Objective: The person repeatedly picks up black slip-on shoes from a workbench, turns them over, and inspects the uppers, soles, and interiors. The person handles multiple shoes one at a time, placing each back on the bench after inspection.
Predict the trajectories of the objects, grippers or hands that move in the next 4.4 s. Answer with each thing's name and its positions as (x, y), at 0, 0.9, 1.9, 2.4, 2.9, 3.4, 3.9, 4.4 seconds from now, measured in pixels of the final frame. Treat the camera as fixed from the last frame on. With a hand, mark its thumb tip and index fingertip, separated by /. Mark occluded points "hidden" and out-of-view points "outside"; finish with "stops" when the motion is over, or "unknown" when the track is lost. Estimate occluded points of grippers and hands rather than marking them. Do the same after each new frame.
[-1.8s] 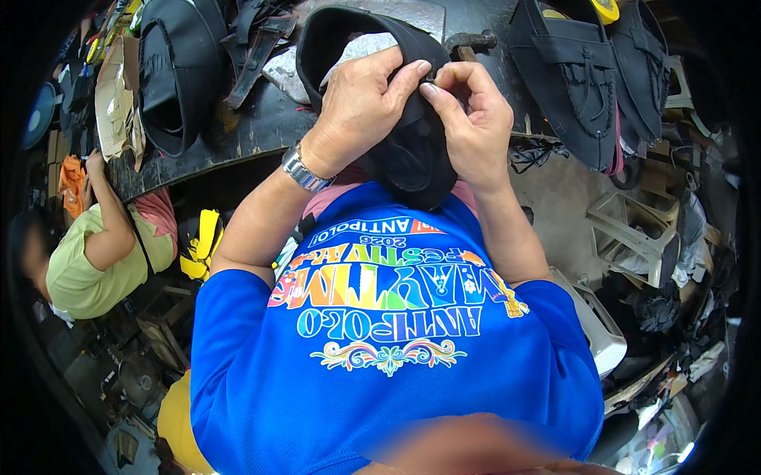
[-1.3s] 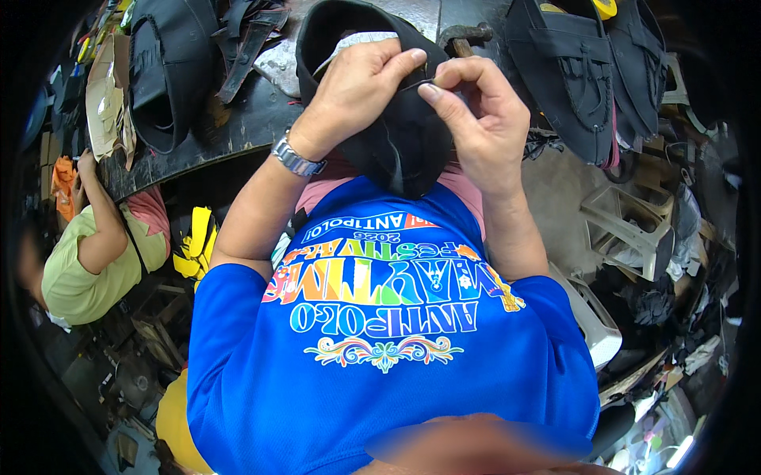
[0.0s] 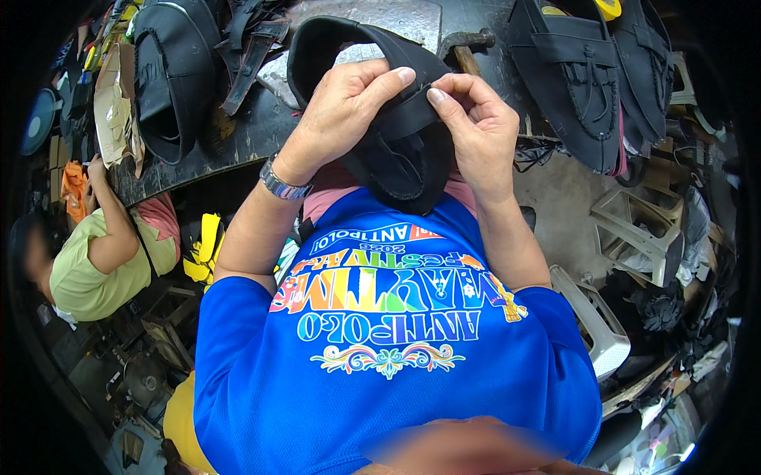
black tasseled loafer upper: (383, 113) (373, 114) (363, 121) (355, 126) (369, 146) (370, 143) (374, 134) (379, 130)
left hand: (408, 74)/(399, 97) (407, 104)/(400, 86) (360, 96)/(363, 73) (330, 93)/(335, 66) (315, 83)/(337, 66) (341, 100)/(348, 70) (379, 107)/(371, 76) (379, 104)/(359, 70)
right hand: (432, 93)/(432, 89) (417, 98)/(420, 89) (428, 108)/(433, 84) (398, 106)/(380, 76) (405, 112)/(399, 51) (407, 109)/(380, 77) (391, 114)/(384, 94) (399, 115)/(388, 89)

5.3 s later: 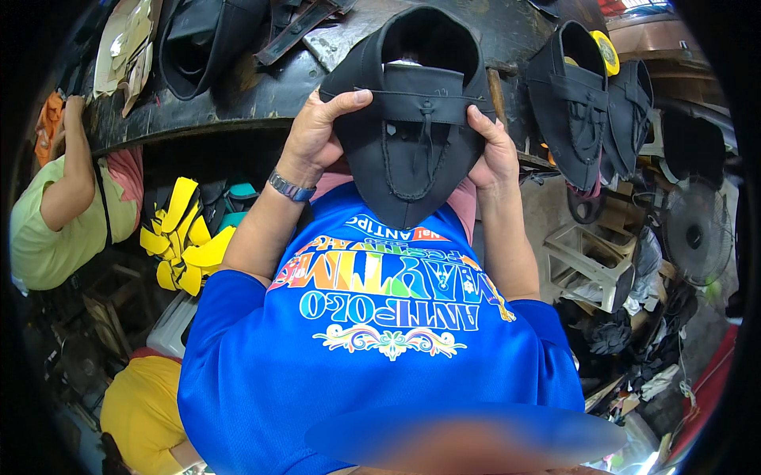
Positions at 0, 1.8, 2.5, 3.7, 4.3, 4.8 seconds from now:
black tasseled loafer upper: (411, 116) (407, 124) (404, 123) (398, 122) (523, 42) (400, 42)
wooden-handled claw hammer: (495, 89) (495, 89) (495, 89) (495, 89) (495, 89) (534, 84)
left hand: (361, 94)/(370, 76) (347, 89)/(371, 83) (349, 97)/(371, 86) (333, 96)/(354, 82) (314, 19)/outside (327, 38)/(316, 11)
right hand: (471, 109)/(457, 94) (467, 111)/(439, 101) (470, 112)/(436, 101) (458, 113)/(435, 94) (499, 76)/(505, 53) (429, 104)/(433, 62)

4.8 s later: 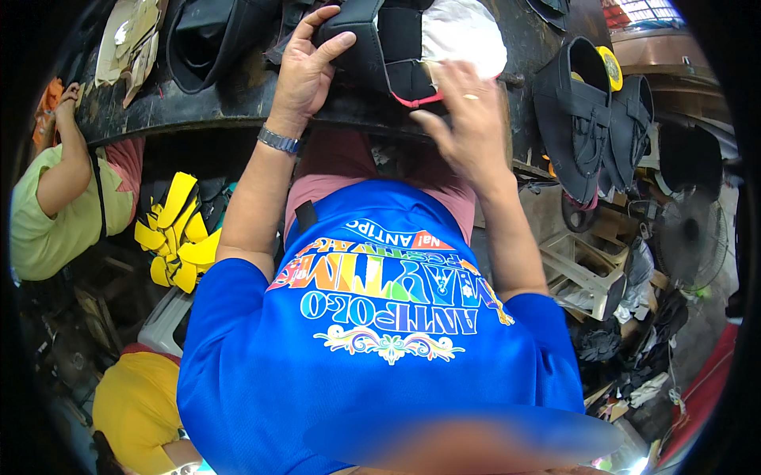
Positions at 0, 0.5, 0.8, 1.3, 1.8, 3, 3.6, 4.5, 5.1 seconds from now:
black tasseled loafer upper: (410, 47) (410, 54) (407, 55) (411, 55) (415, 58) (431, 51) (405, 65) (410, 70) (412, 76)
wooden-handled claw hammer: (532, 107) (577, 98) (443, 71) (448, 81) (505, 74) (480, 100) (464, 44) (463, 62) (507, 62)
left hand: (338, 40)/(328, 11) (352, 45)/(339, 15) (357, 50)/(344, 20) (363, 49)/(351, 18) (362, 49)/(350, 18) (366, 35)/(368, 6) (336, 14)/(346, 5) (351, 12)/(355, 2) (349, 12)/(354, 2)
right hand: (435, 111)/(442, 71) (537, 124)/(560, 89) (448, 104)/(454, 66) (456, 107)/(464, 74) (493, 108)/(509, 72) (489, 130)/(500, 98) (479, 80)/(485, 45) (476, 86)/(485, 53) (484, 102)/(501, 64)

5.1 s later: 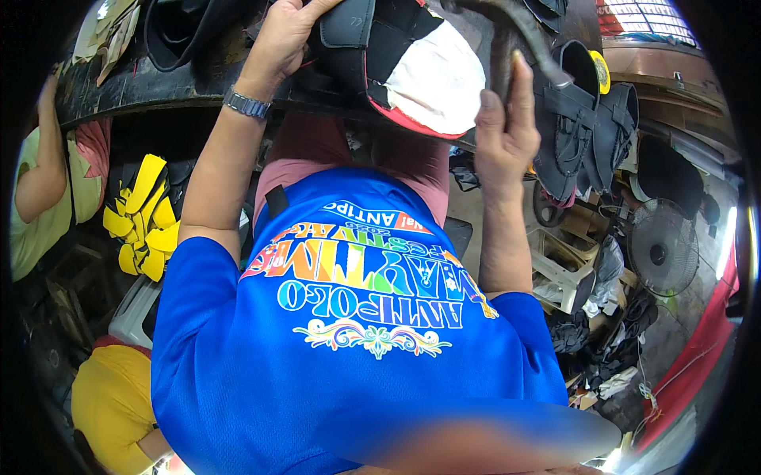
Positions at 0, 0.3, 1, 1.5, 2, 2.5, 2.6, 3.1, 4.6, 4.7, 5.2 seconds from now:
black tasseled loafer upper: (398, 62) (400, 69) (420, 47) (486, 55) (447, 73) (432, 83) (425, 90) (415, 104) (566, 105) (570, 103) (563, 110)
black tasseled loafer upper: (566, 121) (566, 121) (566, 121) (566, 121) (566, 121) (566, 121) (566, 121) (566, 121) (566, 121) (567, 134) (564, 138)
wooden-handled claw hammer: (502, 57) (502, 70) (502, 79) (503, 86) (503, 94) (504, 103) stops
left hand: outside outside outside (421, 2)/outside (401, 39)/(414, 31) (380, 46)/(402, 38) (376, 49)/(401, 42) (373, 58)/(388, 54) (418, 110)/(431, 103) (422, 108)/(433, 102) (432, 119)/(440, 113)
right hand: (472, 94)/(494, 58) (487, 122)/(509, 83) (503, 101)/(517, 88) (537, 83)/(533, 58) (502, 98)/(490, 73) (498, 104)/(479, 82) (489, 106)/(470, 85) (467, 120)/(455, 101) (581, 75)/(580, 60) (595, 74)/(594, 61) (563, 95)/(564, 70)

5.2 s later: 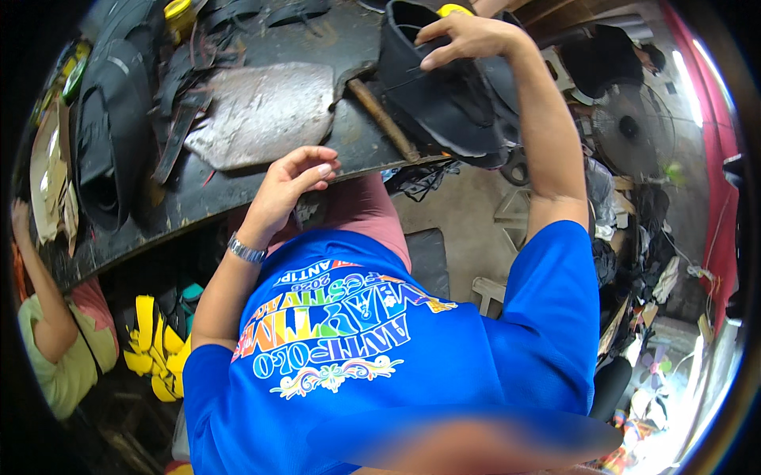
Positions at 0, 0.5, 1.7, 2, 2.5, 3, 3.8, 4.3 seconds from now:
black tasseled loafer upper: (440, 81) (440, 90) (563, 60) (545, 34) (504, 48) (503, 53) (517, 42) (517, 42)
black tasseled loafer upper: (449, 107) (450, 117) (560, 81) (535, 48) (504, 60) (504, 71) hidden hidden
amber glue jar with yellow lid: hidden hidden (425, 70) (422, 45) (310, 24) stops
left hand: (326, 167)/(333, 156) (368, 163)/(373, 152) (420, 94)/(425, 49) (423, 73)/(416, 23) (315, 48)/(297, 9) (316, 56)/(287, 9) (306, 143)/(307, 134) (314, 147)/(313, 136)
right hand: (432, 68)/(424, 44) (397, 83)/(402, 60) (575, 11)/(570, 15) outside (491, 11)/(507, 14) (492, 15)/(506, 11) outside outside

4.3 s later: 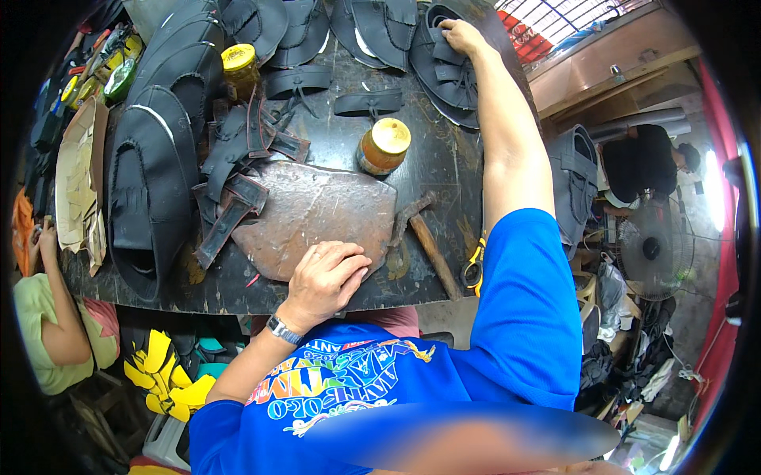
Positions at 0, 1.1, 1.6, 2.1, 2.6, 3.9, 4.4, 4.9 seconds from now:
black fringed loafer upper: (445, 65) (470, 131) (462, 172) (470, 217) (304, 273) (341, 266) (342, 269) (335, 275)
black fringed loafer upper: (449, 97) (455, 169) (451, 210) (442, 205) (427, 196) stops
black leather strap: hidden (483, 144) (419, 271) (389, 281) (432, 248) hidden hidden hidden
left hand: (362, 271)/(364, 262) (363, 266)/(364, 259) (459, 150)/(434, 121) (516, 133)/(526, 119) (232, 276)/(263, 252) (299, 268)/(331, 248) (305, 273)/(332, 254) (286, 263)/(263, 244)
right hand: (440, 30)/(437, 22) (499, 78)/(496, 73) (515, 117)/(521, 104) (388, 310)/(385, 294) (463, 237)/(470, 227) (355, 307)/(361, 294) (354, 294)/(360, 287) (343, 298)/(341, 290)

